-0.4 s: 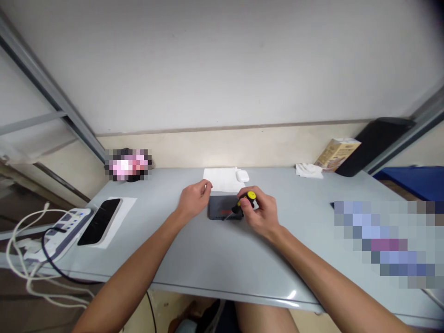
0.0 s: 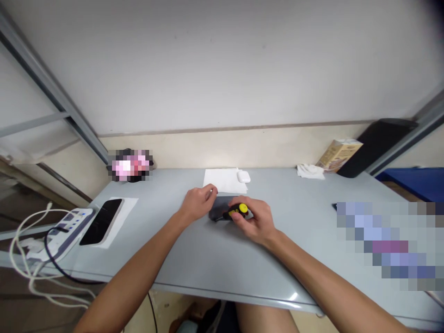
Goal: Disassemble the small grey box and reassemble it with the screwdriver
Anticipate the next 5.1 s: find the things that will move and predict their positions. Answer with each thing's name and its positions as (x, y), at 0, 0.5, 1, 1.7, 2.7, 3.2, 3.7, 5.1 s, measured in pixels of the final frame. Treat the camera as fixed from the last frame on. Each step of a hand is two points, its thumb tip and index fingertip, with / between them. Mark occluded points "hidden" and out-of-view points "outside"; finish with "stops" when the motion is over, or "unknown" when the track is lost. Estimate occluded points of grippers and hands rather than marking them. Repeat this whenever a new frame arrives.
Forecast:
black and yellow screwdriver: (234, 210) (244, 195) (246, 185) (250, 181) (253, 182) (246, 189) (247, 188) (251, 188)
small grey box with circuit board: (225, 207) (226, 208) (226, 208) (226, 208) (225, 216) (211, 215) stops
left hand: (214, 191)/(215, 197) (221, 195)/(225, 203) (219, 194)/(220, 198) (211, 184)/(213, 184) (223, 208)/(226, 206) (217, 196)/(224, 202) (216, 196)/(225, 202) (206, 181)/(205, 188)
right hand: (230, 211)/(228, 209) (255, 184)/(248, 188) (259, 177)/(252, 180) (265, 171)/(255, 176) (270, 171)/(259, 176) (254, 175)/(249, 183) (256, 175)/(250, 183) (263, 170)/(253, 182)

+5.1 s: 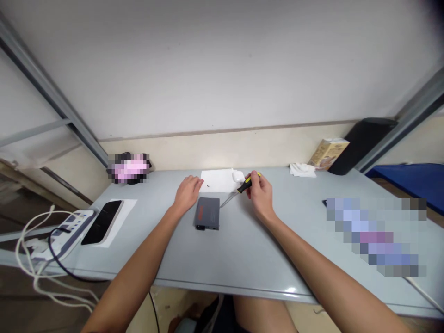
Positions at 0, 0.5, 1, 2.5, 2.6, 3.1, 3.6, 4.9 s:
black and yellow screwdriver: (243, 187) (236, 194) (233, 197) (249, 183) (248, 184) (257, 182) (257, 183) (251, 183)
small grey box with circuit board: (207, 213) (207, 213) (207, 213) (212, 214) (216, 214) (222, 210) (223, 212) (226, 212)
left hand: (202, 181)/(201, 189) (207, 187)/(207, 188) (208, 184)/(209, 190) (218, 196)/(220, 204) (220, 197)/(224, 203) (224, 208)/(226, 205) (226, 210)/(229, 207) (230, 208)/(229, 209)
right hand: (254, 170)/(246, 181) (239, 175)/(235, 188) (236, 179)/(234, 190) (258, 165)/(251, 177) (259, 165)/(252, 177) (271, 163)/(261, 174) (273, 163)/(262, 174) (254, 178)/(263, 165)

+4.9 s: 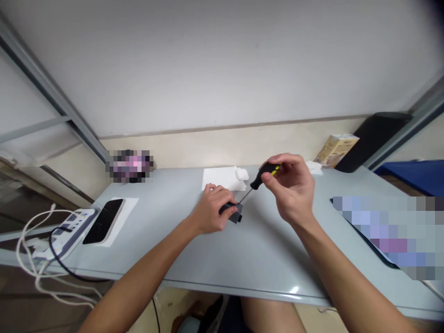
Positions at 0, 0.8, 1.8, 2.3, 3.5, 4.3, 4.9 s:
left hand: (234, 207)/(234, 208) (237, 208)/(235, 210) (236, 208)/(235, 210) (237, 210)/(237, 207) (241, 211)/(236, 208) (245, 211)/(237, 205) (245, 211)/(237, 205)
right hand: (262, 175)/(272, 162) (265, 172)/(265, 155) (268, 172)/(264, 157) (259, 176)/(267, 155) (256, 166)/(254, 162) (271, 156)/(258, 157) (268, 161)/(259, 155)

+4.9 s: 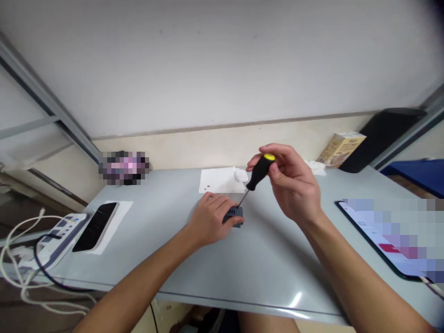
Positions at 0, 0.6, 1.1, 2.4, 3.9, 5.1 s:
left hand: (243, 217)/(235, 210) (245, 217)/(237, 211) (237, 212)/(237, 209) (241, 216)/(236, 211) (242, 217)/(237, 211) (234, 209)/(236, 212)
right hand: (267, 164)/(257, 158) (257, 169)/(255, 152) (260, 167)/(265, 149) (269, 166)/(262, 165) (273, 161)/(259, 158) (259, 168)/(264, 151)

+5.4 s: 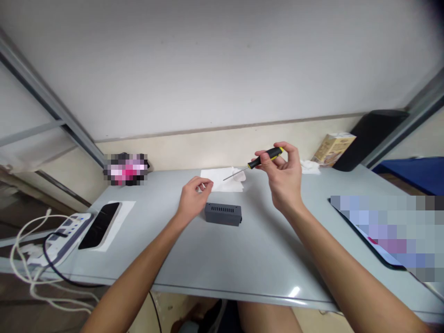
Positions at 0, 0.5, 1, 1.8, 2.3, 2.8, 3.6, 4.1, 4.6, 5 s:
black and yellow screwdriver: (257, 162) (258, 166) (260, 184) (251, 201) (248, 200) (265, 194) (238, 193) (229, 203) (238, 191) (260, 178)
grey box cover with red lettering: hidden hidden hidden (231, 210) (228, 207) (249, 205) (259, 203) stops
left hand: (211, 185)/(213, 187) (205, 187)/(208, 186) (210, 212)/(220, 198) (225, 209)/(224, 206) (222, 209)/(224, 200) (206, 210)/(220, 201) (214, 213)/(225, 205) (215, 211)/(214, 210) (219, 215)/(218, 216) (207, 190)/(209, 191)
right hand: (262, 154)/(275, 148) (260, 156)/(271, 153) (242, 182)/(246, 181) (240, 215)/(245, 207) (236, 212)/(235, 201) (259, 206)/(252, 195) (240, 179)/(238, 184) (228, 201)/(228, 203) (245, 175)/(243, 179) (268, 159)/(267, 168)

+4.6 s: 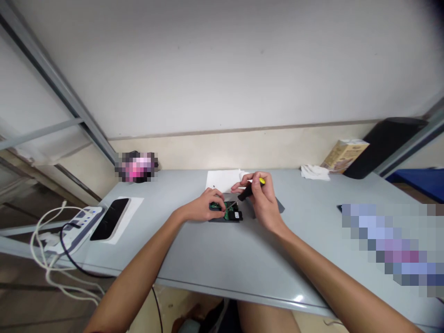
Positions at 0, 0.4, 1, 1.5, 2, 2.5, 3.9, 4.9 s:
black and yellow screwdriver: (246, 192) (268, 181) (274, 178) (255, 178) (240, 188) (237, 188) (225, 183) (221, 184)
left hand: (225, 215)/(224, 216) (214, 190)/(215, 191) (228, 185)/(228, 187) (217, 187)/(218, 194) (215, 193)/(210, 204) stops
right hand: (255, 177)/(251, 181) (277, 162)/(276, 171) (272, 174)/(287, 168) (253, 173)/(265, 168) (232, 190)/(241, 185) (230, 190)/(235, 186) (220, 181)/(221, 177) (219, 184)/(215, 178)

